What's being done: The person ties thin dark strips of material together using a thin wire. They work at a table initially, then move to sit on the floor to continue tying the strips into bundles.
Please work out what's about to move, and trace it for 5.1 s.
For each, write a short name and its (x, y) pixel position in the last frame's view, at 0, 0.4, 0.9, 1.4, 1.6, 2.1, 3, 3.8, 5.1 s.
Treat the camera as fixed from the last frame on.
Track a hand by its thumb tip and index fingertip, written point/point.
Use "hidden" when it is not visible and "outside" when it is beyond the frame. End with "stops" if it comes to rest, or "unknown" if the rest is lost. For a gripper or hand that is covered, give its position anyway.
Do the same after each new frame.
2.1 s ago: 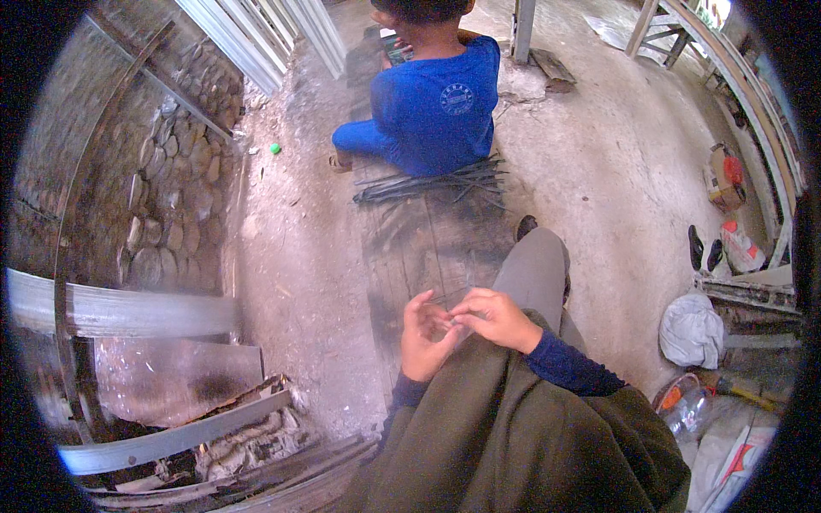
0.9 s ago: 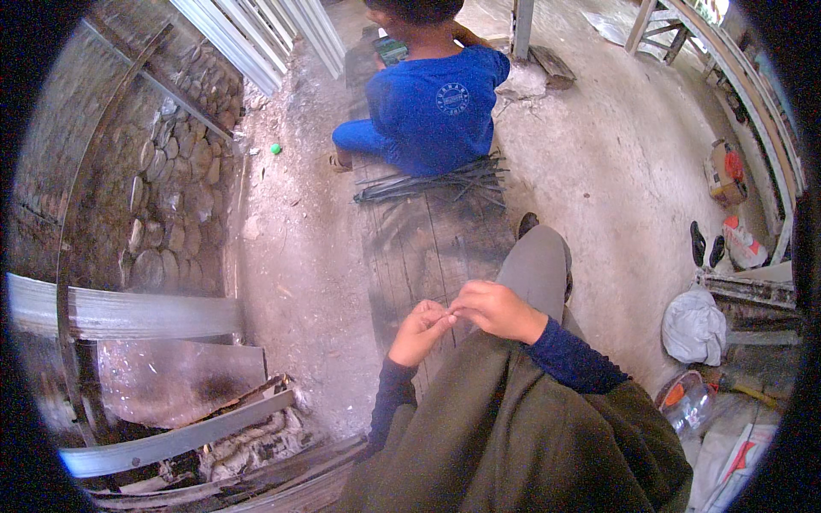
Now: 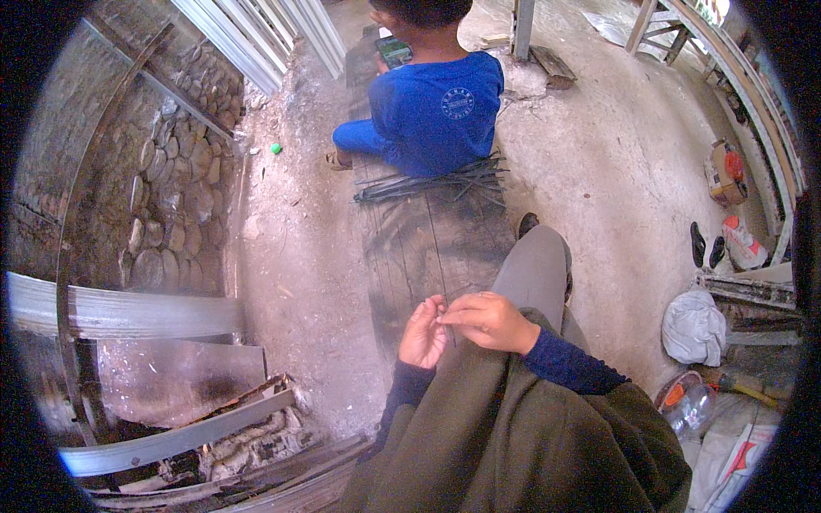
thin dark wire: (440, 318) (442, 320) (437, 321) (439, 326) (441, 326) (444, 317) (452, 314) (456, 314) (451, 310)
left hand: (427, 302)/(438, 298) (428, 305)/(439, 302) (429, 307)/(439, 305) (436, 307)/(446, 309) (435, 308)/(445, 310) (426, 310)/(434, 307) (442, 316)/(441, 313) (453, 325)/(449, 315) (451, 320)/(402, 294)
right hand: (460, 328)/(446, 321) (460, 328)/(450, 322) (462, 330)/(445, 323) (461, 330)/(444, 330) (461, 332)/(446, 330) (457, 321)/(454, 315) (458, 312)/(459, 310) (461, 314)/(463, 307) (459, 314)/(453, 308)

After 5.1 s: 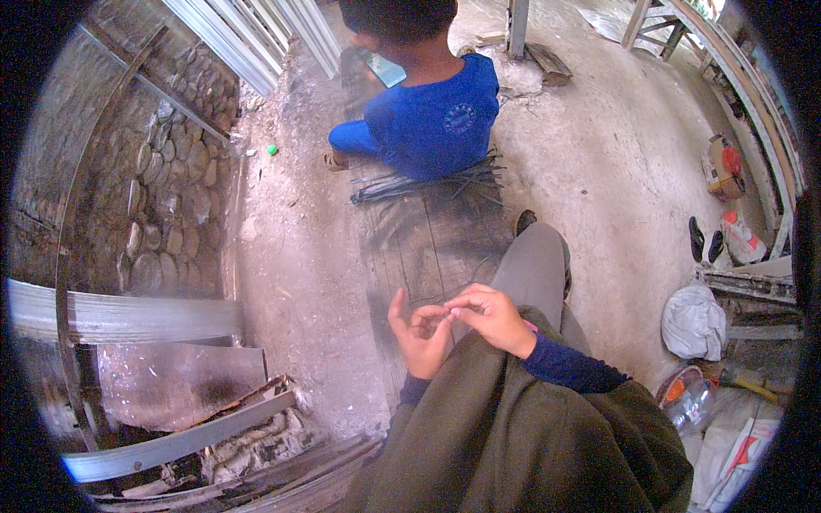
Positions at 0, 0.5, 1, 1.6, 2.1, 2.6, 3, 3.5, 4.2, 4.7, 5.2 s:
thin dark wire: (449, 309) (452, 309) (449, 306) (455, 310) (449, 315) (433, 301) (449, 310) (465, 299) (437, 308) (470, 311) (429, 317)
left hand: (449, 319)/(400, 293) (450, 318)/(399, 291) (447, 310)/(416, 291) (449, 310)/(447, 303) (436, 308)/(437, 306) (419, 300)/(419, 299) (455, 319)/(447, 292) (437, 314)/(441, 315) (408, 308)/(406, 305) (445, 345)/(439, 339) (396, 308)/(392, 305)
right hand: (457, 313)/(451, 307) (461, 313)/(454, 303) (458, 309)/(458, 304) (464, 310)/(459, 308) (452, 317)/(459, 309) (453, 321)/(451, 309) (453, 318)/(453, 310) (475, 289)/(469, 281) (468, 312)/(463, 305) (493, 272)/(488, 252) (466, 338)/(457, 339)

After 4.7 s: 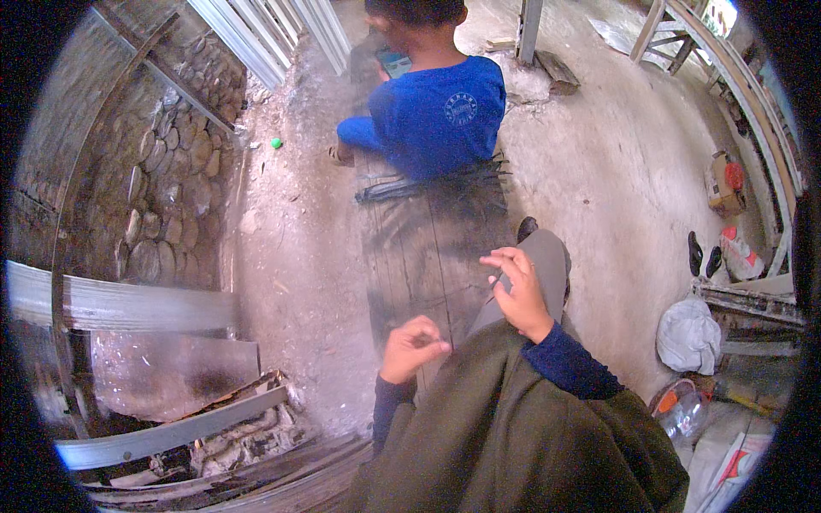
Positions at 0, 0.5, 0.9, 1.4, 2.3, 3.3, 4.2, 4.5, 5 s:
thin dark wire: (472, 314) (431, 319) (459, 323) (441, 315) (472, 314) (485, 320) (456, 313) (495, 322) (466, 309)
left hand: (446, 347)/(440, 341) (397, 308)/(393, 305) (444, 335)/(440, 334) (408, 319)/(400, 319) (450, 351)/(443, 349) (470, 354)/(468, 350) (438, 315)/(434, 312) (488, 356)/(485, 355) (435, 325)/(425, 327)
right hand: (496, 277)/(493, 257) (468, 341)/(459, 342) (473, 314)/(481, 307) (479, 324)/(476, 321) (493, 283)/(492, 276) (495, 290)/(495, 284) (478, 329)/(484, 325) (496, 287)/(498, 283) (502, 298)/(500, 297)

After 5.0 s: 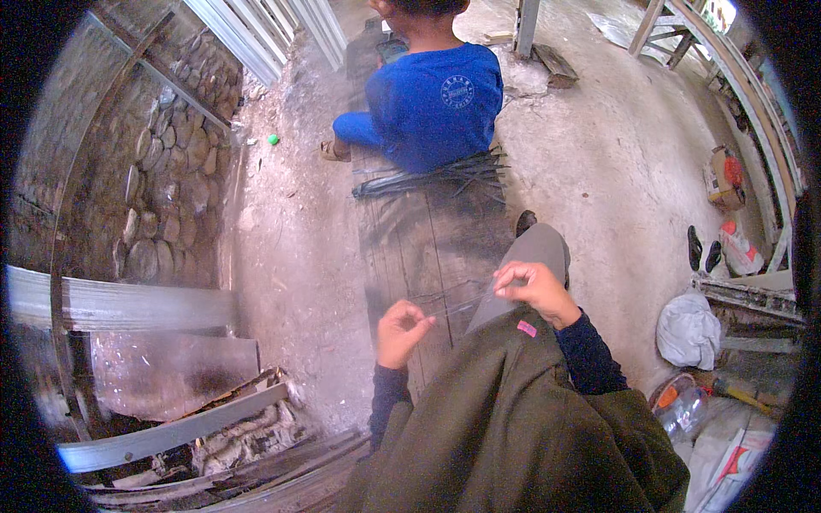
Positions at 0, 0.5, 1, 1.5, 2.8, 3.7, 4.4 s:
thin dark wire: (463, 305) (462, 307) (492, 297) (438, 314) (450, 305) (494, 298) (445, 291)
left hand: (433, 321)/(423, 323) (444, 311)/(442, 310) (488, 353)/(487, 350) (416, 299)/(413, 302) (415, 305)/(413, 302) (490, 343)/(496, 344) (411, 313)/(414, 307)
right hand: (499, 294)/(498, 293) (481, 317)/(484, 311) (501, 268)/(497, 256) (489, 355)/(478, 349) (503, 322)/(494, 316) (487, 265)/(488, 259) (480, 287)/(482, 281)

